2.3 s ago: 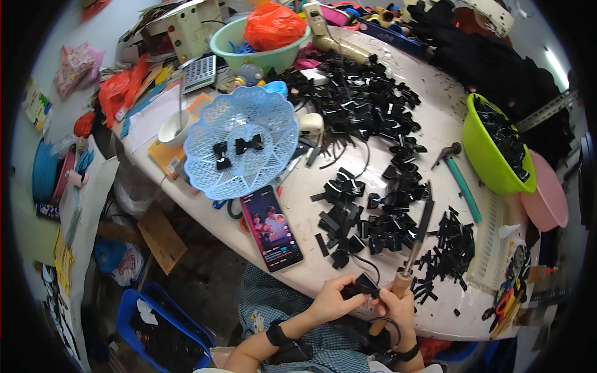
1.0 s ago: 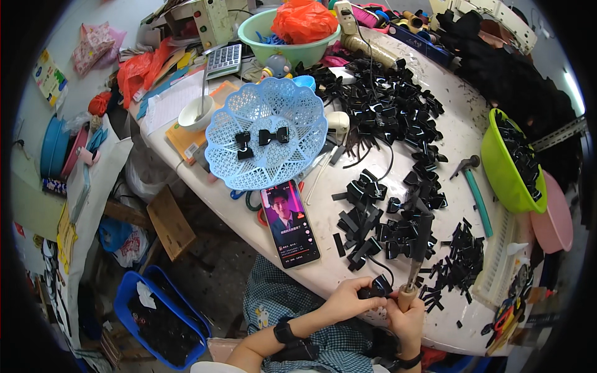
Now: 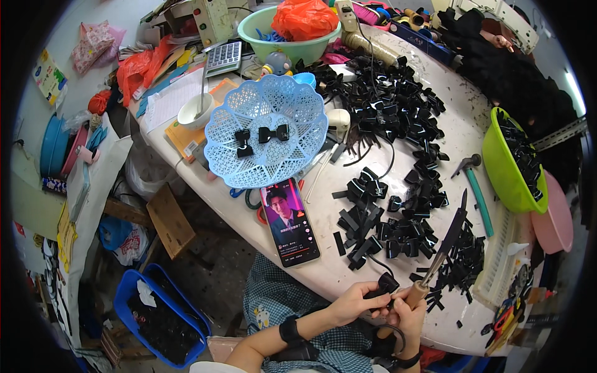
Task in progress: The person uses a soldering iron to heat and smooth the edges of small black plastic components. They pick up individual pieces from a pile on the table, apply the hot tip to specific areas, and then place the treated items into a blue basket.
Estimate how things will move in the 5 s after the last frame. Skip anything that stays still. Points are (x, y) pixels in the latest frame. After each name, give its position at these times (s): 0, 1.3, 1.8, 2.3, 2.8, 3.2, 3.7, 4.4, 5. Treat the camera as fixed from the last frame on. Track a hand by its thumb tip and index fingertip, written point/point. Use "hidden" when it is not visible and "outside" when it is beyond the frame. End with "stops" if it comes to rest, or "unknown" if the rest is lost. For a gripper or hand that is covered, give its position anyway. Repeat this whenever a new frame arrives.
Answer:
soldering iron with wooden handle: (434, 268) (437, 264) (435, 268) (440, 267) (442, 264) (451, 266) (437, 266) (463, 269) (438, 267)
black ribbon bow: (383, 287) (352, 259) (385, 289) (387, 289) (386, 289) (350, 259) (385, 290) (364, 273) (389, 291)
short black ribbon strip: hidden (390, 294) hidden hidden hidden (400, 293) (405, 293) (412, 293) hidden
left hand: (387, 297)/(389, 299) (367, 268)/(360, 264) (393, 305)/(387, 304) (394, 301)/(393, 304) (389, 299)/(389, 300) (361, 268)/(357, 265) (395, 305)/(389, 303) (369, 282)/(362, 275) (396, 308)/(394, 301)
right hand: (396, 299)/(393, 298) (400, 296)/(403, 295) (397, 299)/(400, 296) (402, 299)/(405, 296) (404, 297)/(408, 294) (413, 293)/(418, 290) (399, 298)/(404, 290) (424, 293)/(432, 288) (400, 298)/(408, 291)

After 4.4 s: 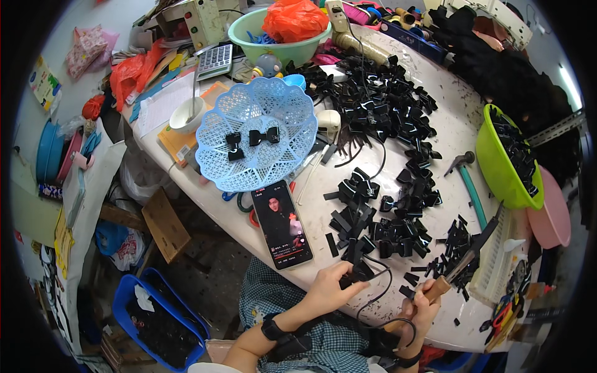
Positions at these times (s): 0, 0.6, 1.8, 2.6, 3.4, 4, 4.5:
soldering iron with wooden handle: (458, 268) (432, 266) (430, 265) (432, 266) (432, 267) (468, 268) (435, 261)
black ribbon bow: (357, 273) (383, 291) (381, 288) (382, 291) (383, 291) (357, 267) (373, 287)
left hand: (363, 282)/(356, 276) (391, 308)/(389, 301) (390, 305)/(387, 299) (392, 304)/(388, 304) (388, 307)/(380, 300) (365, 280)/(357, 270) (376, 300)/(372, 292)
right hand: (419, 292)/(427, 287) (394, 298)/(402, 291) (392, 297)/(399, 291) (395, 299)/(401, 292) (393, 297)/(401, 291) (427, 293)/(435, 288) (402, 294)/(409, 288)

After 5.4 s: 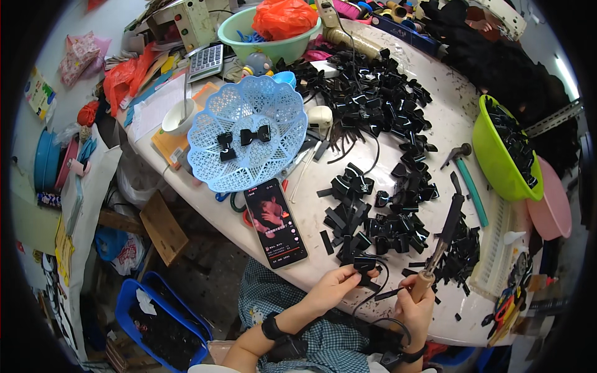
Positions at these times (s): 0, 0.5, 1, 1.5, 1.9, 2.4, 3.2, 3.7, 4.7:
soldering iron with wooden handle: (436, 256) (423, 257) (417, 256) (432, 255) (412, 252) (417, 248) (415, 249) (418, 251) (410, 253)
black ribbon bow: (364, 271) (372, 274) (374, 282) (365, 274) (373, 279) (374, 278) (377, 288) (377, 290) (368, 296)
short black ribbon strip: (386, 295) (376, 292) (369, 292) (383, 291) (367, 286) (367, 282) hidden hidden (365, 294)
left hand: (361, 274)/(372, 269) (364, 286)/(365, 275) (359, 292)/(371, 282) (360, 283)/(364, 275) (366, 291)/(369, 276) (368, 291)/(369, 276) (370, 287)/(372, 284) (369, 293)/(370, 287) (365, 301)/(370, 294)
right hand: (400, 291)/(404, 284) (388, 290)/(390, 284) (384, 289)/(387, 287) (395, 288)/(400, 286) (376, 290)/(387, 282) (377, 284)/(391, 277) (379, 293)/(392, 282) (380, 294)/(393, 284) (378, 296)/(388, 284)

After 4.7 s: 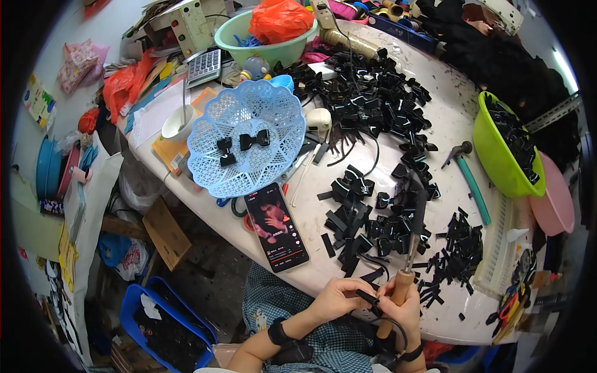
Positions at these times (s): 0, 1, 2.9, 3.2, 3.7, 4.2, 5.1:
soldering iron with wooden handle: (411, 255) (404, 296) (435, 285) (432, 283) (430, 282) (433, 273) (459, 272)
black ribbon bow: (369, 298) (344, 265) (218, 117) (248, 124) stops
black ribbon bow: hidden hidden (360, 245) (355, 249) (340, 248) (340, 250) (357, 267)
left hand: (367, 303)/(372, 296) (345, 271)/(348, 260) (353, 250)/(349, 238) (354, 258)/(349, 240) (336, 252)/(330, 238) (335, 260)/(335, 248) (356, 272)/(355, 263)
right hand: (380, 298)/(390, 286) (402, 322)/(409, 316) (419, 308)/(423, 310) (416, 309)/(421, 309) (413, 307)/(418, 306) (416, 297)/(424, 294) (420, 300)/(431, 299)

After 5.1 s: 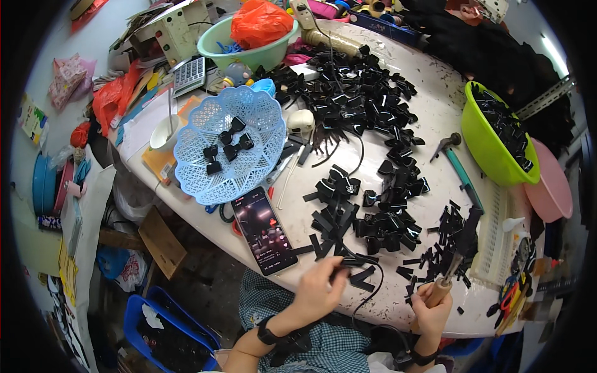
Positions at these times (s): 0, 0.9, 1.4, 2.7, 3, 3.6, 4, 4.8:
soldering iron with wooden handle: (452, 267) (422, 267) (426, 255) (407, 240) (408, 245) (394, 297) stops
black ribbon bow: (346, 267) (381, 282) (369, 277) (369, 273) (367, 277) (333, 256) (334, 258) (339, 257)
left hand: (345, 272)/(344, 263) (382, 287)/(386, 282) (366, 284)/(374, 271) (366, 285)/(374, 273) (367, 283)/(372, 276) (331, 259)/(333, 255) (333, 260)/(333, 259) (337, 262)/(338, 260)
right hand: (414, 296)/(425, 295) (389, 291)/(401, 287) (390, 294)/(401, 287) (376, 279)/(387, 274) (376, 281)/(389, 276) (393, 324)/(406, 316) stops

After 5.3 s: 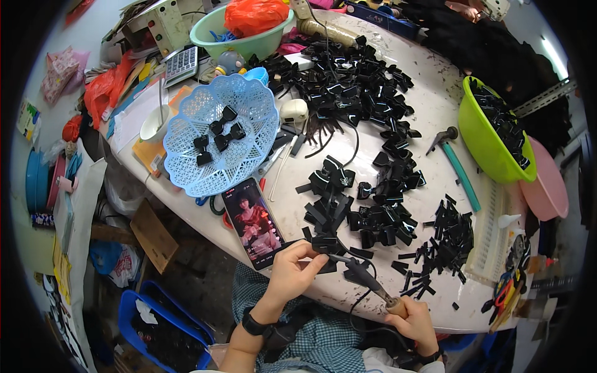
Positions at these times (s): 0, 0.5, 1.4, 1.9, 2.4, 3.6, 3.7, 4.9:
soldering iron with wooden handle: (382, 293) (418, 272) (401, 270) (402, 258) (412, 256) (385, 242) (386, 242) (399, 245)
black ribbon bow: (326, 252) (336, 257) (361, 306) (350, 283) (347, 275) (358, 278) (358, 278) (364, 289)
short black ribbon strip: hidden hidden hidden (373, 288) (385, 282) (354, 282) (353, 282) hidden
left hand: (323, 255)/(321, 253) (335, 265)/(327, 256) (345, 302)/(357, 296) (346, 288)/(350, 276) (352, 279)/(358, 267) (353, 294)/(355, 275) (352, 294)/(355, 275) (356, 291)/(358, 283)
right hand: (385, 318)/(397, 310) (404, 299)/(409, 298) (382, 301)/(384, 290) (378, 298)/(384, 289) (388, 295)/(393, 291) (365, 285)/(374, 276) (364, 284)/(374, 275) (367, 293)/(381, 282)

